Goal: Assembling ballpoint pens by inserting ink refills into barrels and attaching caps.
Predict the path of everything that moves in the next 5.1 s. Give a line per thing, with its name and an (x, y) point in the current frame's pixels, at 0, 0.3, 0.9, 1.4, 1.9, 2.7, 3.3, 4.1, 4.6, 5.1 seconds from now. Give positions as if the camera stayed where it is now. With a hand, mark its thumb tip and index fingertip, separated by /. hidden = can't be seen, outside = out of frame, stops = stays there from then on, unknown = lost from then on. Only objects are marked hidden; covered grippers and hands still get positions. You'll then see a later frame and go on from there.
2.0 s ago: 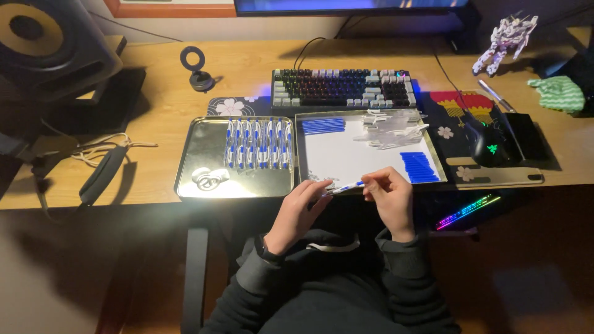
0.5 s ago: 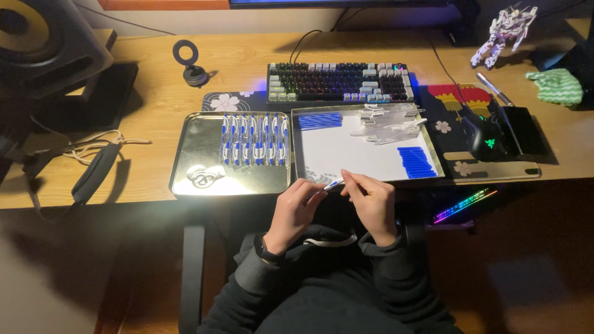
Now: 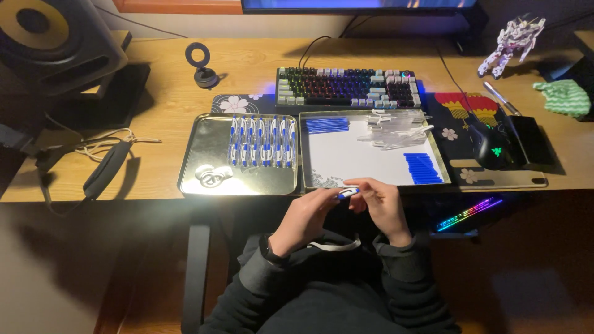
blue and white ballpoint pen: (343, 194) (338, 192) (342, 196) (290, 160) (204, 147) (188, 152) (224, 143) stops
left hand: (337, 201)/(345, 192) (325, 194)/(336, 189) (330, 197)/(338, 192) (270, 180)/(285, 165) (204, 156)/(204, 150) (188, 157)/(183, 154) (217, 160)/(216, 158) (227, 155)/(221, 148) (251, 163)/(255, 156) (258, 166)/(262, 159)
right hand: (359, 181)/(344, 187) (380, 177)/(359, 176) (377, 193)/(382, 155) (374, 194)/(384, 152) (364, 182)/(371, 155) (361, 182)/(368, 155) (367, 182)/(372, 156) (367, 180)/(364, 166) (409, 137)/(407, 138) (402, 145)/(405, 144)

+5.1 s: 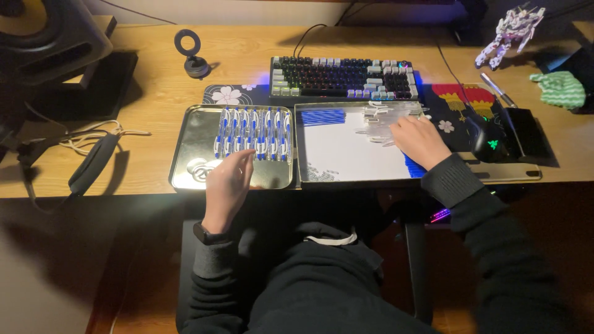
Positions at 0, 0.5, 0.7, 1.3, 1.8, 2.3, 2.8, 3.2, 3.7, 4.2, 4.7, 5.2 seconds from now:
clear pen barrel with white clip: (397, 139) (300, 181) (276, 172) (283, 182) (297, 172) (302, 180) (305, 180) (288, 170) (278, 167) (281, 170) stops
small metal pen spring: hidden hidden hidden (331, 167) (329, 159) (316, 170) hidden hidden hidden hidden hidden hidden
left hand: (251, 159)/(255, 151) (295, 178)/(309, 165) (269, 166)/(285, 165) (287, 173)/(295, 174) (302, 182)/(308, 158) (304, 185)/(312, 171) (310, 186)/(311, 173) (297, 173)/(297, 165) (283, 167)/(284, 159) (290, 170)/(290, 161) stops
right hand: (397, 136)/(401, 135) (313, 198)/(311, 189) (322, 181)/(318, 170) (333, 172)/(333, 166) (332, 162)/(330, 156) (322, 171)/(316, 170) (320, 169)/(322, 176) (349, 157)/(346, 149) (338, 155)/(333, 142) (335, 145)/(331, 130) (335, 143)/(329, 127) (335, 141)/(329, 125)

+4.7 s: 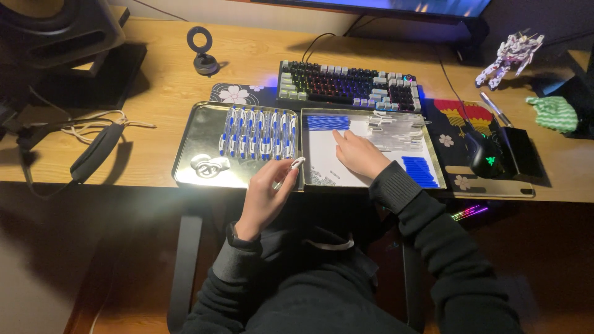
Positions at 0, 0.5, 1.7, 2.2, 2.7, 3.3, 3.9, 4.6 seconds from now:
clear pen barrel with white clip: (290, 171) (289, 172) hidden (315, 197) (312, 189) (313, 192) (310, 189) (321, 196)
thin blue ink refill: (329, 130) (329, 129) (333, 144) (362, 185) (361, 174) (342, 182) hidden hidden
left hand: (297, 172)/(296, 164) (298, 173)/(298, 165) (295, 174)/(303, 155) (330, 200)/(331, 194) (324, 192)/(329, 186) (325, 192)/(329, 185) (329, 191)/(330, 183) (337, 200)/(340, 193)
right hand: (339, 147)/(334, 132) (339, 146)/(333, 130) (341, 158)/(329, 152) (374, 175)/(373, 165) (378, 170)/(385, 163) (363, 175)/(360, 169) (421, 167)/(424, 167) (356, 190)/(357, 184)

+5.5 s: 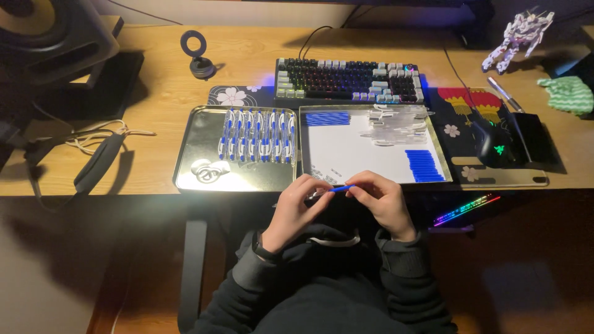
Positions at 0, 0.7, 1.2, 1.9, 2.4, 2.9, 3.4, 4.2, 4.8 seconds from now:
clear pen barrel with white clip: (316, 195) (322, 196) (330, 185) (331, 186) (334, 191) (232, 142) (190, 125) (209, 129) (207, 139)
left hand: (333, 195)/(333, 188) (336, 201)/(337, 183) (324, 192)/(330, 183) (325, 192)/(331, 185) (326, 195)/(333, 190) (234, 153)/(229, 136) (189, 126)/(187, 130) (214, 128)/(210, 123) (348, 226)/(340, 230)
right hand: (349, 188)/(345, 183) (341, 189)/(339, 185) (350, 182)/(342, 172) (366, 174)/(350, 166) (353, 186)/(343, 184) (368, 177)/(354, 171) (365, 177)/(352, 170) (365, 178)/(353, 174) (349, 196)/(345, 205)

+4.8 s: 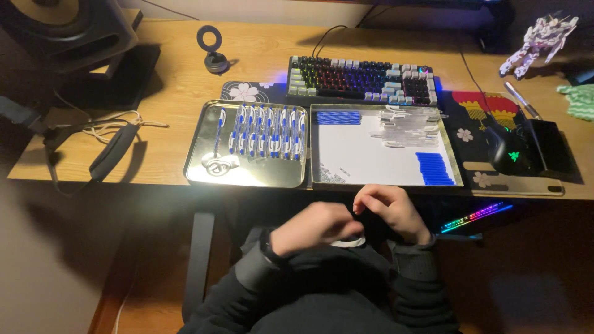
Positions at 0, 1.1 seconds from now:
left hand: (357, 226)/(348, 230) (324, 204)/(324, 207)
right hand: (359, 196)/(354, 205) (362, 188)/(354, 191)

